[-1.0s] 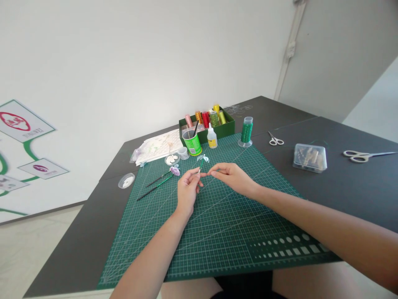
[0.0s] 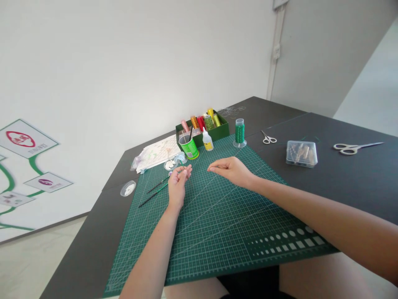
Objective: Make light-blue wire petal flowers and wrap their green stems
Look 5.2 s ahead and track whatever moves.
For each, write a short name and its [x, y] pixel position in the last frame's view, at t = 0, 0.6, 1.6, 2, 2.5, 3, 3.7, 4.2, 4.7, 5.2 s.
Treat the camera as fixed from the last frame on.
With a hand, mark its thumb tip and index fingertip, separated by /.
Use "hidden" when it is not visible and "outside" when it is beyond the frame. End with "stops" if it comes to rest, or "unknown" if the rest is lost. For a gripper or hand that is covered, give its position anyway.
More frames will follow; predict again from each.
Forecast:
light-blue wire petal flower with green stem: [181, 164] [180, 168] [204, 173] [226, 186] [227, 188] [226, 188] [220, 179] [209, 172] [201, 170] [208, 174]
left hand: [187, 169]/[186, 169] [189, 170]/[185, 171] [199, 179]/[200, 180] [216, 191]/[219, 194] [217, 193]/[220, 193] [218, 192]/[220, 193] [211, 185]/[213, 187] [202, 180]/[204, 178] [198, 177]/[201, 174] [204, 179]/[208, 177]
right hand: [209, 169]/[207, 173] [209, 170]/[206, 173] [209, 174]/[206, 177] [213, 162]/[209, 164] [214, 165]/[211, 166] [215, 162]/[211, 163] [216, 177]/[213, 179] [215, 183]/[211, 186] [209, 188]/[208, 191] [214, 163]/[207, 159]

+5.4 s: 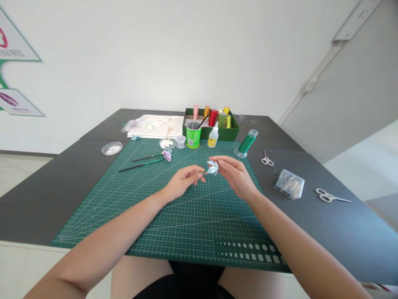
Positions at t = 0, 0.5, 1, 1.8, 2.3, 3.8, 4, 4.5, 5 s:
light-blue wire petal flower with green stem: [208, 170] [208, 170] [207, 171] [205, 162] [204, 163] [218, 195] stops
left hand: [203, 174]/[207, 174] [203, 174]/[206, 174] [204, 174]/[206, 175] [201, 169]/[202, 167] [198, 169]/[200, 167] [206, 195]/[211, 199] [208, 196]/[212, 200] stops
right hand: [218, 161]/[211, 161] [220, 158]/[210, 159] [224, 157]/[211, 154] [209, 173]/[203, 162] [203, 172]/[198, 170] [213, 168]/[207, 169] [213, 171]/[207, 172] [212, 170]/[207, 170] [215, 168]/[209, 168]

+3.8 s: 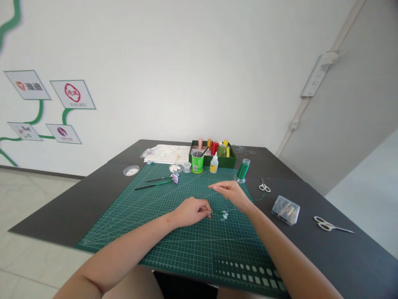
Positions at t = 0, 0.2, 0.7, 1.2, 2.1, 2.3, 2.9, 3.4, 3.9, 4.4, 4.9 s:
light-blue wire petal flower with green stem: [218, 213] [218, 214] [220, 216] [219, 213] [196, 176] [194, 174] [202, 182] [205, 187] [215, 210] [216, 210] [215, 202]
left hand: [207, 213]/[211, 216] [209, 214]/[212, 217] [211, 216]/[213, 219] [211, 214]/[211, 217] [193, 181]/[195, 179] [191, 180]/[193, 178] [199, 187]/[201, 185] [200, 191]/[201, 188] [208, 210]/[208, 213] [207, 209]/[208, 212] [207, 203]/[207, 204]
right hand: [212, 187]/[208, 188] [211, 189]/[207, 191] [211, 190]/[208, 191] [214, 189]/[210, 189] [214, 186]/[208, 189] [218, 184]/[216, 187] [201, 194]/[197, 187] [204, 193]/[202, 199] [210, 188]/[206, 189] [213, 186]/[209, 186] [211, 192]/[209, 194]

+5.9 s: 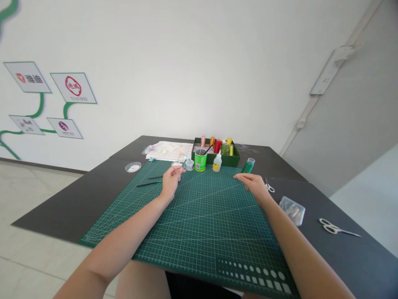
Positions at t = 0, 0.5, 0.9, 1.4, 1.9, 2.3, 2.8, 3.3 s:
light-blue wire petal flower with green stem: [185, 164] [179, 162] [173, 159] [163, 154] [148, 154] [145, 153] [169, 156] [196, 173]
left hand: [184, 169]/[183, 167] [180, 166]/[179, 165] [174, 163]/[173, 162] [163, 160]/[163, 158] [149, 158]/[149, 157] [145, 158]/[145, 157] [168, 161]/[168, 161] [194, 178]/[195, 176]
right hand: [236, 176]/[234, 178] [279, 173]/[277, 175] [281, 178]/[280, 181] [287, 181]/[285, 183] [288, 181]/[287, 183] [289, 177]/[287, 178] [294, 181]/[290, 177] [260, 179]/[257, 176]

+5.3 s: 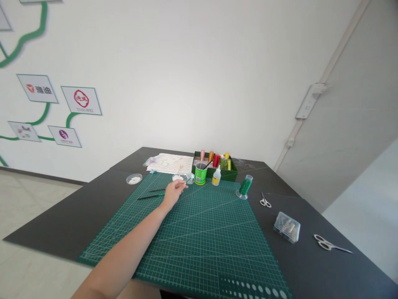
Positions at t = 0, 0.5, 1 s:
light-blue wire petal flower with green stem: [186, 180] [161, 167] [178, 170]
left hand: [186, 184]/[186, 183] [161, 172]/[161, 170] [177, 175]/[178, 173]

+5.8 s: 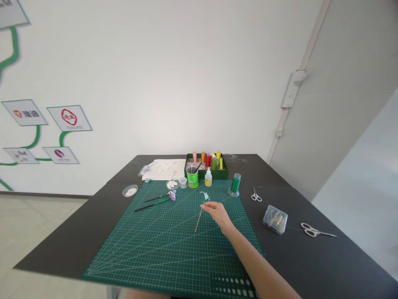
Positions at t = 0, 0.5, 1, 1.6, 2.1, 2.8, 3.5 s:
light-blue wire petal flower with green stem: [203, 204] [202, 205] [202, 201] [201, 162] [194, 182] [207, 220] [180, 159]
right hand: [200, 205]/[200, 209] [199, 206]/[200, 208] [199, 203]/[200, 204] [197, 168]/[195, 169] [202, 192]/[198, 194] [202, 181]/[194, 177] [209, 185]/[201, 184]

